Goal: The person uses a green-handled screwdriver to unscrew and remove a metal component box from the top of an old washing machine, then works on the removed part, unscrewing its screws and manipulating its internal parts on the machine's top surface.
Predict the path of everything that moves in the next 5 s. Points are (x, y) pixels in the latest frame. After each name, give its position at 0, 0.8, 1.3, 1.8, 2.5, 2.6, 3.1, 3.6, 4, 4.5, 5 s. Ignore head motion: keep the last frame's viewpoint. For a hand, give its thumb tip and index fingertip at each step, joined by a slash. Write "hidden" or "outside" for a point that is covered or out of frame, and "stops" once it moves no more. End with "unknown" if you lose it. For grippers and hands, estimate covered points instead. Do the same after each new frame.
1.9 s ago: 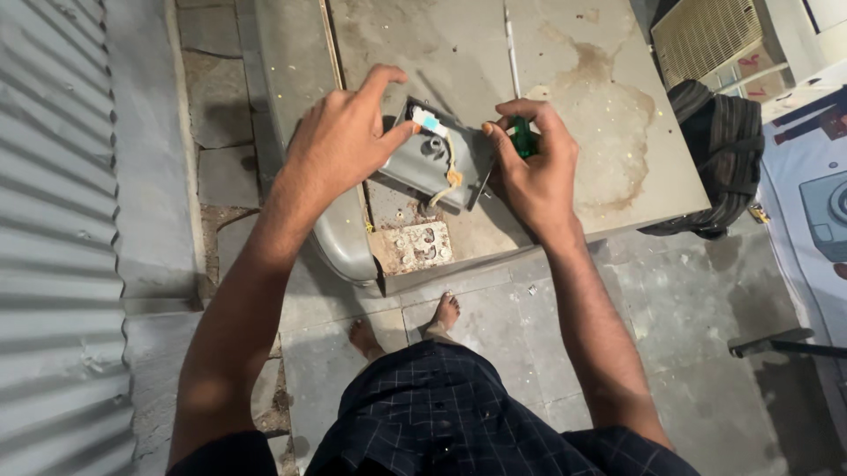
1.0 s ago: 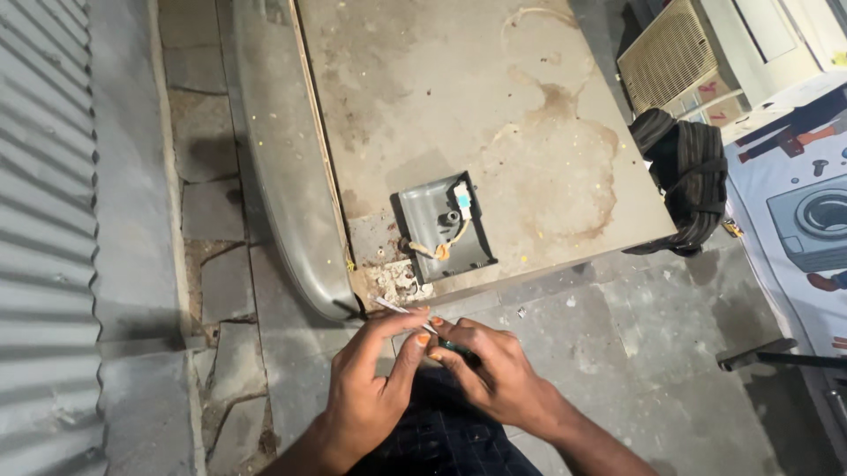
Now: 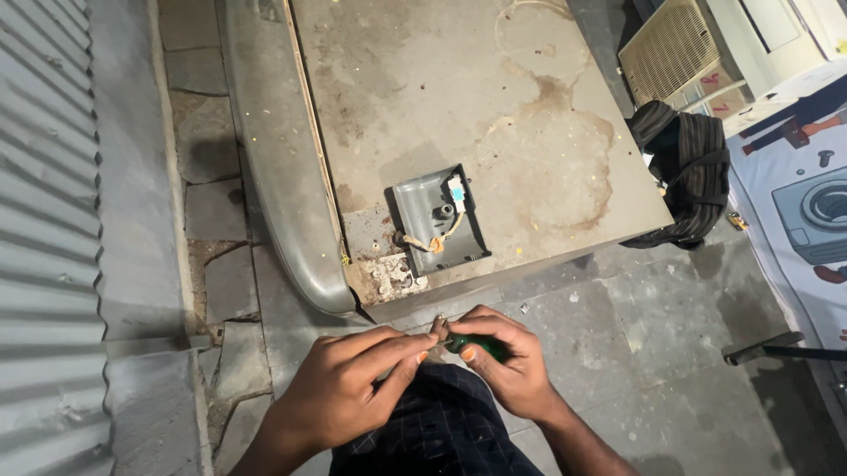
green screwdriver handle: (474, 345) (486, 354) (480, 354) (582, 260) (548, 245) (539, 243) (515, 242) (554, 245) (501, 215) (504, 230) (528, 225)
metal screwdriver shaft: (434, 345) (431, 353) (443, 353) (515, 217) (488, 207) (484, 203) (476, 211) (452, 177) (432, 150) (432, 154) (441, 168)
left hand: (422, 360)/(433, 340) (436, 374)/(442, 347) (424, 366)/(435, 350) (457, 216)/(467, 147) (455, 220)/(448, 152) (453, 221)/(443, 154) (469, 238)/(474, 178) (455, 173)/(456, 170) (419, 138)/(415, 127) (423, 142)/(414, 136) (434, 172)/(428, 162)
right hand: (459, 353)/(450, 331) (465, 373)/(463, 353) (456, 369)/(457, 342) (550, 262)/(556, 230) (522, 243)/(515, 214) (514, 238)/(509, 210) (493, 240)/(494, 214) (547, 251)/(531, 222) (499, 221)/(493, 195) (516, 210)/(486, 199) (503, 221)/(530, 204)

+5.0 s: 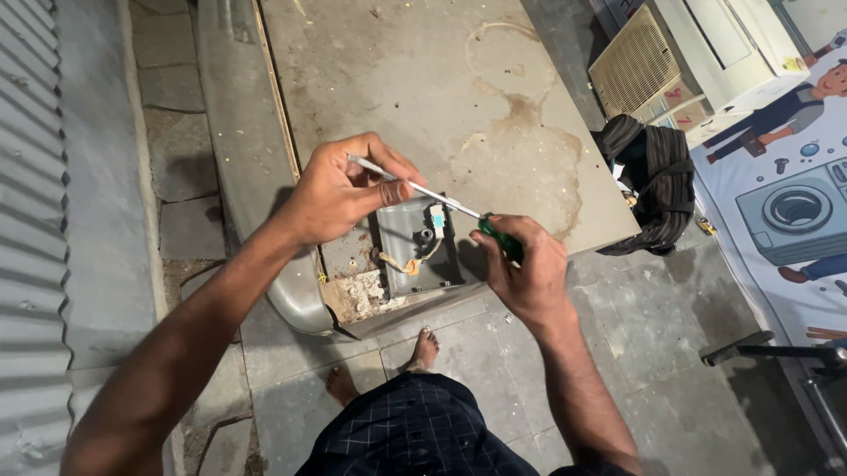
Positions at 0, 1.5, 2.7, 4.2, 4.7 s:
green screwdriver handle: (502, 239) hidden (468, 153) (473, 244) (499, 241)
metal screwdriver shaft: (416, 186) (435, 216) (440, 181) (439, 213) (451, 218)
left hand: (409, 190)/(402, 181) (429, 227)/(422, 181) (410, 196)/(423, 185) (418, 197)/(430, 191) (417, 198)/(431, 195)
right hand: (477, 236)/(503, 219) (466, 275)/(457, 235) (474, 171)/(461, 164) (482, 260)/(461, 221) (481, 259)/(470, 225)

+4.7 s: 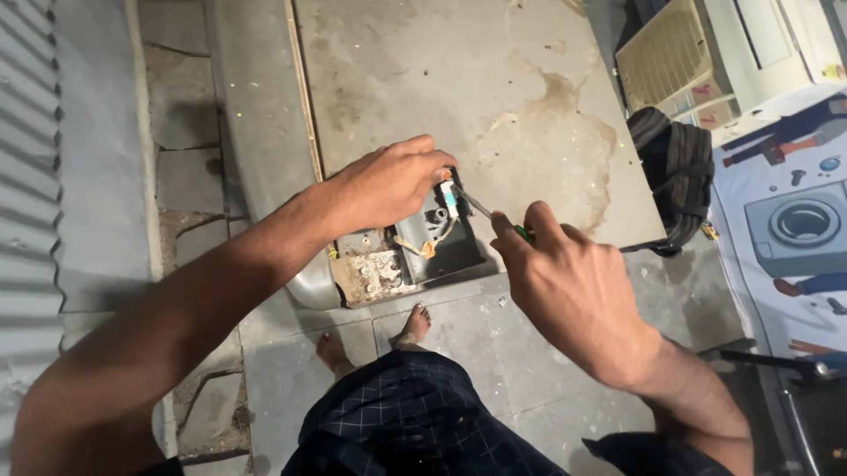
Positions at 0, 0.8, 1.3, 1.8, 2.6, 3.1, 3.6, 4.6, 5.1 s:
green screwdriver handle: (524, 234) (517, 253) (548, 220) (542, 201) hidden hidden (521, 277) (537, 251) (544, 239)
metal screwdriver shaft: (475, 204) (476, 218) (476, 203) (473, 199) (443, 211) (441, 210) (479, 228) (472, 215) (472, 212)
left hand: (438, 176)/(453, 174) (445, 171)/(450, 167) (443, 170)/(449, 166) (442, 172)/(447, 168) (454, 167)/(458, 162) (453, 167)/(455, 172) (446, 173)/(453, 175) stops
right hand: (503, 250)/(495, 213) (505, 257)/(498, 228) (526, 227)/(510, 214) (512, 211)/(498, 201) (449, 278)/(465, 236) (437, 278)/(455, 227) (497, 264)/(498, 238) (506, 264)/(493, 226) (513, 240)/(498, 225)

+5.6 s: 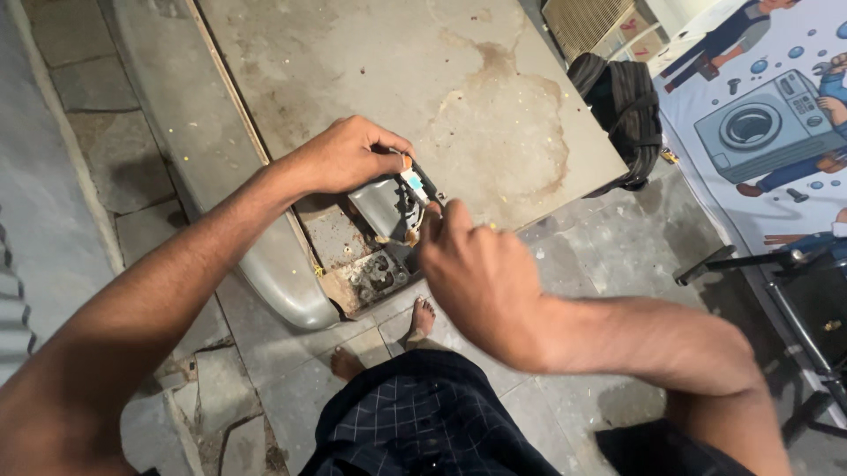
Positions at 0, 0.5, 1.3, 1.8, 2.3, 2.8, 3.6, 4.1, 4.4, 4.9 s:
grey component box with switch and wires: (397, 209) (403, 205) (413, 204) (413, 203) (414, 200) (411, 211) (400, 222) stops
green screwdriver handle: hidden hidden hidden (421, 269) (433, 266) (474, 247) (477, 246) (487, 248) (491, 252) (490, 244)
metal screwdriver shaft: (417, 198) (422, 202) (406, 200) (405, 202) (420, 204) (448, 218) (444, 220) stops
left hand: (403, 166)/(410, 161) (404, 162)/(413, 155) (408, 161)/(417, 152) (405, 161)/(417, 160) (397, 182)/(410, 155) (406, 178)/(412, 160) (401, 167)/(407, 165) stops
right hand: (455, 252)/(450, 213) (448, 253)/(445, 214) (420, 277)/(432, 227) (421, 267)/(429, 232) (431, 268)/(434, 217) (478, 241)/(467, 225) (480, 235)/(459, 229) (475, 243)/(461, 228) (470, 252)/(466, 226) (475, 255)/(472, 227)

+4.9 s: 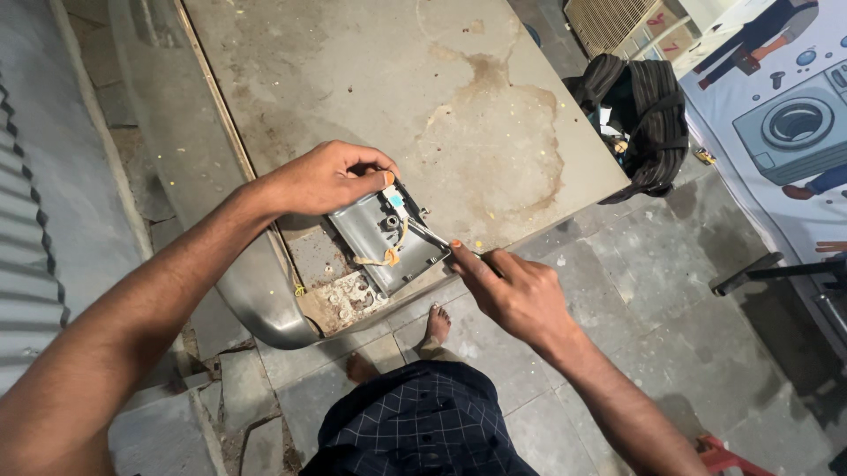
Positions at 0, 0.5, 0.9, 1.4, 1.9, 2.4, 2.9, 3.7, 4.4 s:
green screwdriver handle: (476, 262) (474, 253) (425, 219) (435, 208) (440, 213) (429, 231) (514, 287) (503, 267) (497, 227)
metal screwdriver shaft: (427, 234) (440, 213) (389, 175) (410, 153) (414, 156) (401, 174) (464, 241) (437, 231) (430, 204)
left hand: (389, 182)/(398, 182) (389, 181)/(396, 181) (388, 178)/(394, 181) (388, 179)/(395, 178) (389, 178)/(397, 178) (389, 185)/(390, 172) (374, 196)/(389, 180) (383, 202)/(393, 182) (380, 187)/(392, 174)
right hand: (464, 272)/(459, 244) (453, 257)/(473, 236) (402, 223)/(427, 200) (408, 216)/(437, 192) (406, 217)/(437, 194) (404, 224)/(438, 202) (490, 288)/(492, 263) (476, 268)/(470, 241) (475, 233)/(464, 214)

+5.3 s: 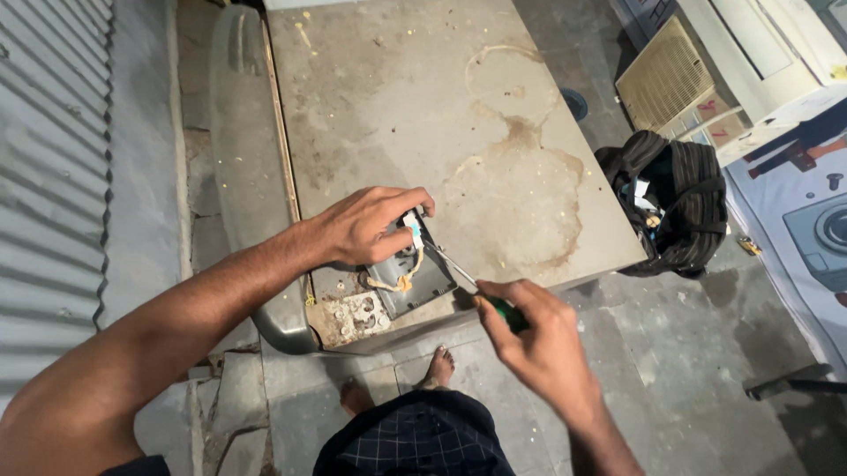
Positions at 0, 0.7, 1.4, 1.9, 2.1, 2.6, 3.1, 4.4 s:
green screwdriver handle: (504, 311) (503, 296) (509, 276) (510, 312) (506, 321) (514, 323) (525, 294) hidden
metal screwdriver shaft: (453, 264) (451, 259) (451, 259) (468, 263) (466, 271) (473, 273) (469, 257) hidden
left hand: (405, 235)/(425, 214) (407, 248)/(422, 222) (427, 267)/(428, 232) (409, 262)/(426, 229) (415, 283)/(422, 246) (420, 290)/(407, 273) (478, 289)/(422, 272) (443, 289)/(436, 278)
right hand: (481, 305)/(484, 284) (478, 293)/(479, 279) (487, 283)/(482, 267) (488, 303)/(491, 289) (487, 313)/(491, 299) (494, 314)/(498, 298) (505, 292)/(502, 276) (460, 327)/(462, 302)

